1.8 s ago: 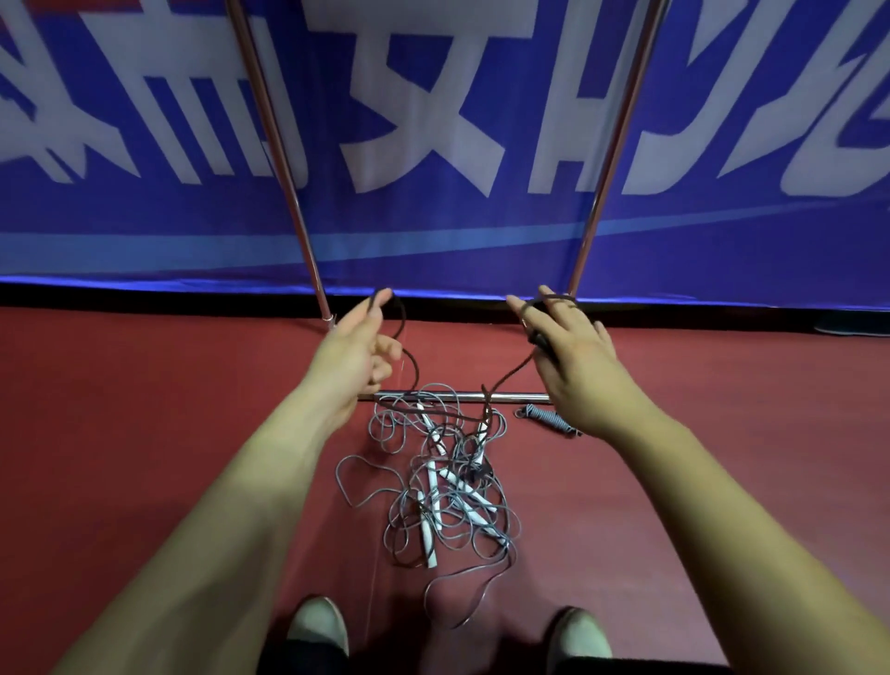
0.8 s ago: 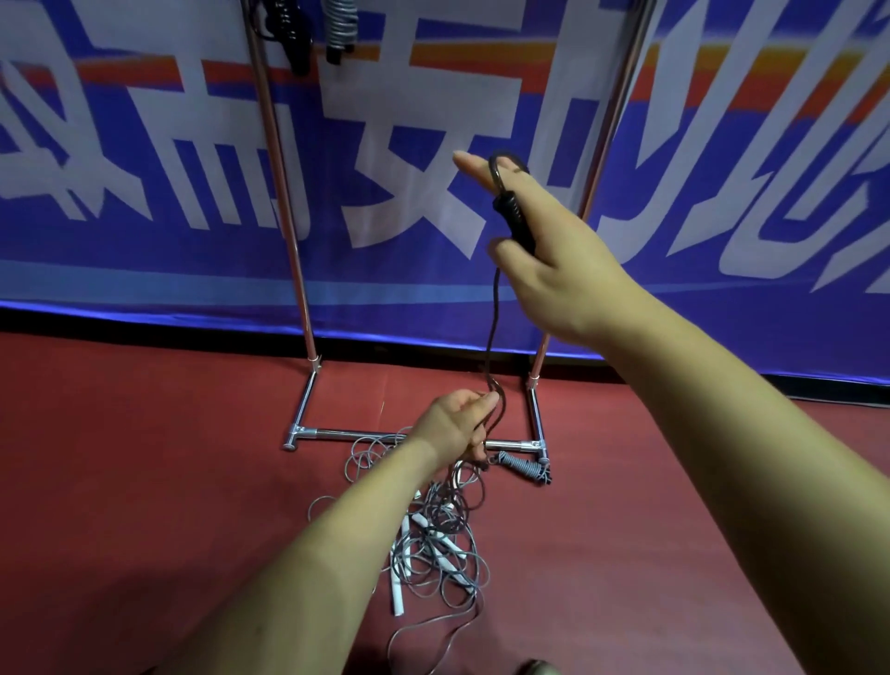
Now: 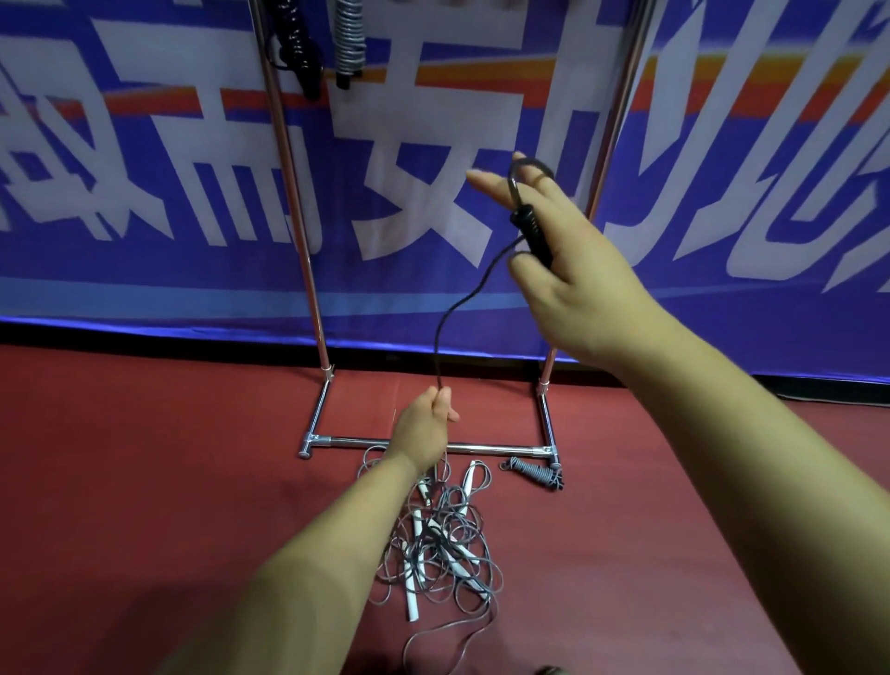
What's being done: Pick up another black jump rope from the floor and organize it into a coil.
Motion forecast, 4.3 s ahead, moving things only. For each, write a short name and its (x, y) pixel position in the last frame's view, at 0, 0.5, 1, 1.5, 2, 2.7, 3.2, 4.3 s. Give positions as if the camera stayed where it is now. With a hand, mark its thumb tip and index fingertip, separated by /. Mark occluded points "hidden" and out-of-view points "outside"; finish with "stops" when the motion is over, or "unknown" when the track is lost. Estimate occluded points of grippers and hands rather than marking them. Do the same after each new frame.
black jump rope: (498, 262) (481, 370) (479, 327) (506, 336) (470, 400) (486, 386) (515, 395) (528, 382)
left hand: (446, 388)/(453, 418) (484, 309)/(495, 332) (454, 407)/(462, 387) (416, 425)/(426, 439) (436, 362)/(449, 373) (442, 438)/(464, 432) (424, 406)/(424, 411) (445, 437)/(431, 462)
right hand: (527, 253)/(475, 172) (456, 398)/(463, 397) (477, 317)/(472, 336) (514, 312)/(520, 320) (485, 397)/(474, 395) (481, 379)/(475, 374) (514, 387)/(513, 378) (522, 351)/(515, 360)

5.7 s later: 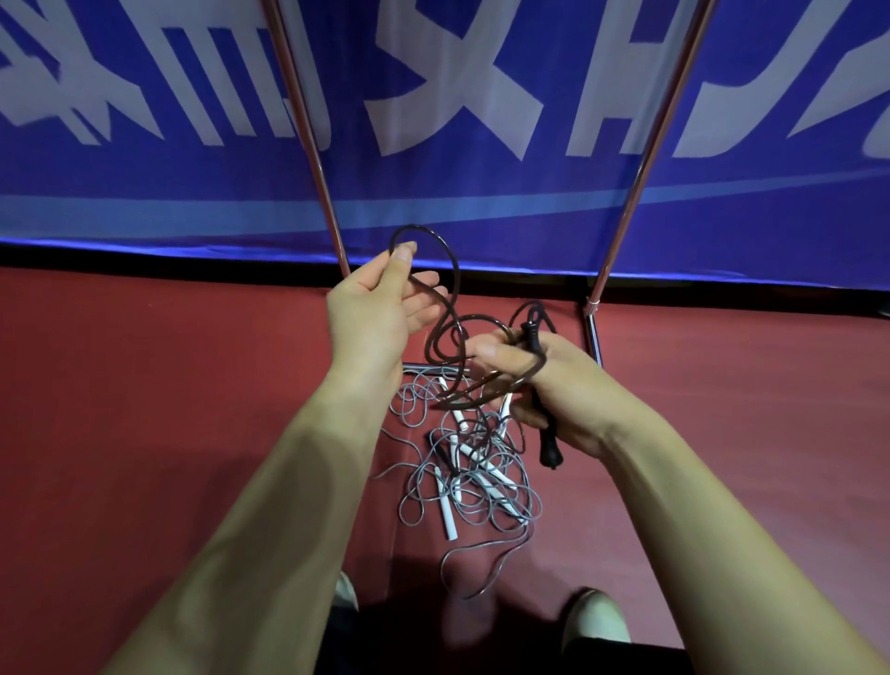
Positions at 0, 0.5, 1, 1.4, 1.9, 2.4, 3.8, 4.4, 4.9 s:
black jump rope: (487, 348) (508, 337) (503, 341) (619, 279) (500, 331) (501, 324) (602, 316) (511, 326) (603, 309)
left hand: (408, 248)/(418, 247) (455, 265)/(467, 264) (461, 260)/(484, 254) (485, 358)/(478, 377) (424, 270)/(446, 291) (444, 269)/(463, 266) (438, 305)/(433, 336) (443, 245)/(474, 261) (537, 361)/(524, 354)
right hand: (465, 349)/(464, 361) (498, 306)/(498, 322) (469, 366)/(485, 370) (608, 256)/(617, 266) (517, 338)/(507, 349) (505, 317)/(508, 341) (622, 294)/(610, 306) (478, 335)/(494, 343) (591, 254)/(597, 272)

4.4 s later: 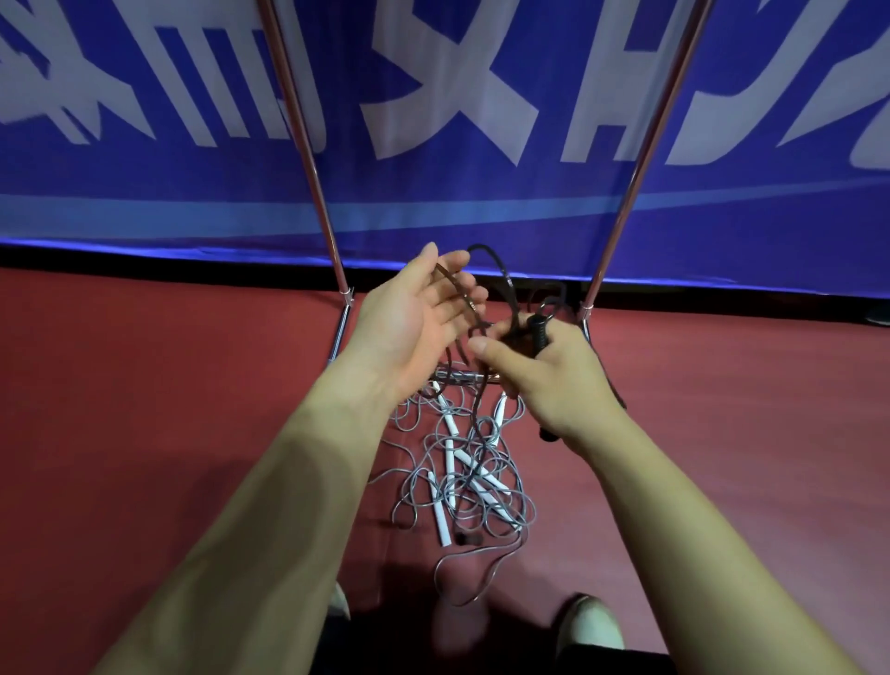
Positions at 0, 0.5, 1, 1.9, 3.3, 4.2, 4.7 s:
black jump rope: (508, 331) (599, 315) (640, 296) (489, 400) (517, 364) (526, 354) (559, 334)
left hand: (440, 250)/(470, 266) (533, 367)/(520, 359) (464, 328)/(440, 371) (421, 292)/(439, 296) (507, 292)/(520, 309) (474, 287)/(483, 301) (534, 341)/(506, 380)
right hand: (474, 341)/(490, 349) (588, 260)/(594, 279) (617, 264)/(610, 276) (509, 362)/(542, 399) (479, 356)/(489, 373) (504, 368)/(481, 359) (542, 356)/(529, 314)

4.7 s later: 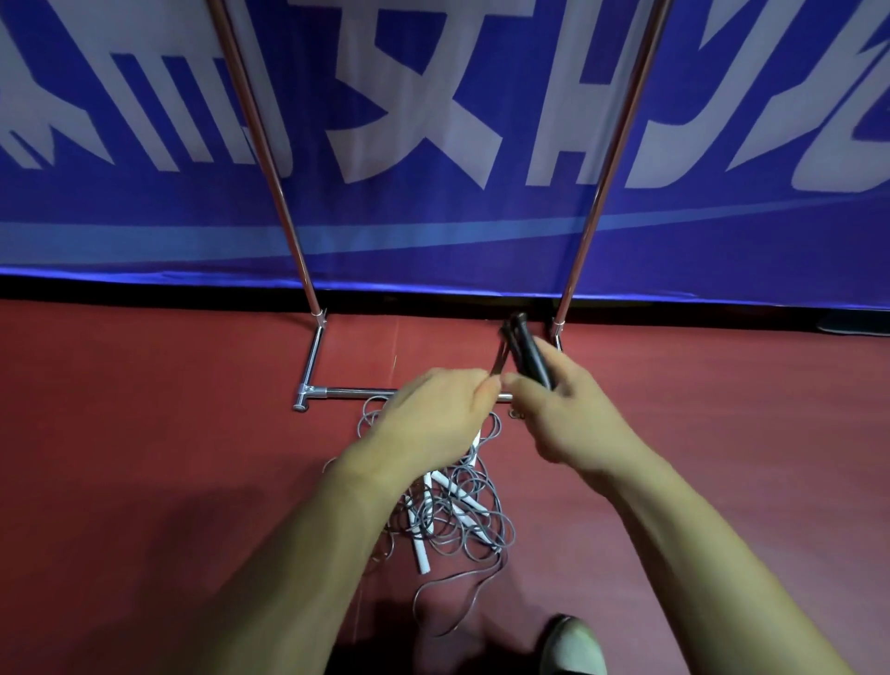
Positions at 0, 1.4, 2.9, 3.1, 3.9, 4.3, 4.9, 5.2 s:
black jump rope: (523, 362) (465, 391) (502, 470) (484, 489) (528, 363) (493, 370) (483, 363) (471, 383)
left hand: (499, 369)/(473, 409) (495, 357)/(480, 404) (511, 464)/(493, 458) (518, 488)/(489, 473) (493, 383)/(496, 413) (509, 366)/(484, 431) (481, 348)/(473, 413) (488, 387)/(452, 435)
right hand: (507, 384)/(494, 342) (485, 394)/(478, 362) (502, 484)/(516, 493) (500, 530)/(503, 516) (517, 393)/(543, 414) (504, 389)/(516, 392) (490, 405)/(471, 368) (521, 427)/(500, 394)

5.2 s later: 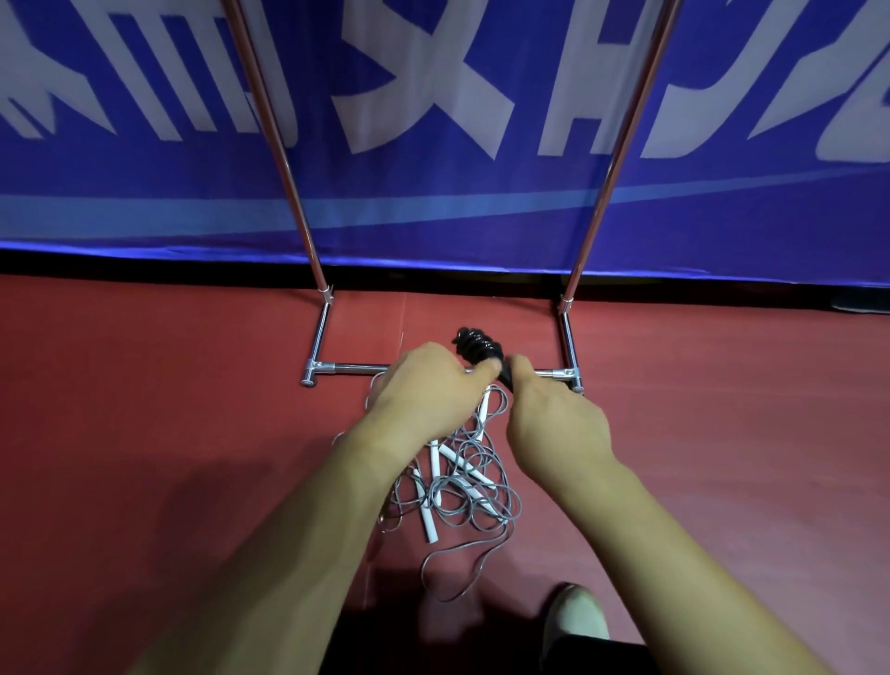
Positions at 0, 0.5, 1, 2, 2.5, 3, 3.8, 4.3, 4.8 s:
black jump rope: (484, 353) (472, 444) (509, 331) (481, 340) (506, 317) (490, 347) (486, 331) (484, 329) (479, 325)
left hand: (501, 357)/(464, 405) (510, 431)/(480, 427) (496, 339)/(513, 357) (499, 333)/(469, 387) (498, 312)/(495, 358) (509, 341)/(493, 395) (509, 326)/(485, 394) (505, 326)/(485, 378) (501, 333)/(482, 381)
right hand: (533, 398)/(512, 365) (519, 459)/(495, 460) (515, 387)/(502, 389) (482, 372)/(500, 380) (471, 373)/(479, 372) (519, 389)/(512, 341) (534, 387)/(526, 356) (497, 384)/(496, 384) (477, 383)/(482, 335)

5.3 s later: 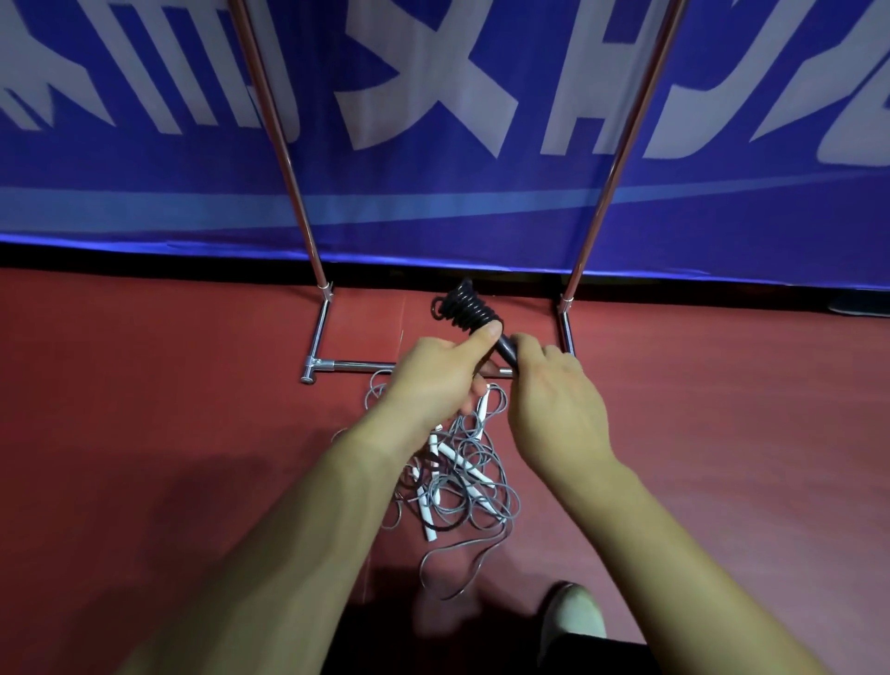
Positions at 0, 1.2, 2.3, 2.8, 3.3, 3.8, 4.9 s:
black jump rope: (476, 320) (471, 323) (486, 318) (477, 332) (489, 325) (498, 343) (494, 333)
left hand: (499, 319)/(494, 375) (497, 325)/(496, 375) (506, 329)/(486, 384) (510, 348)/(480, 396) (505, 343)/(486, 389) (451, 385)/(477, 388) (523, 346)/(498, 396)
right hand: (532, 373)/(517, 339) (479, 384)/(494, 321) (496, 386)/(487, 371) (508, 391)/(513, 350) (499, 380)/(483, 358) (532, 387)/(527, 367) (539, 389)/(530, 379)

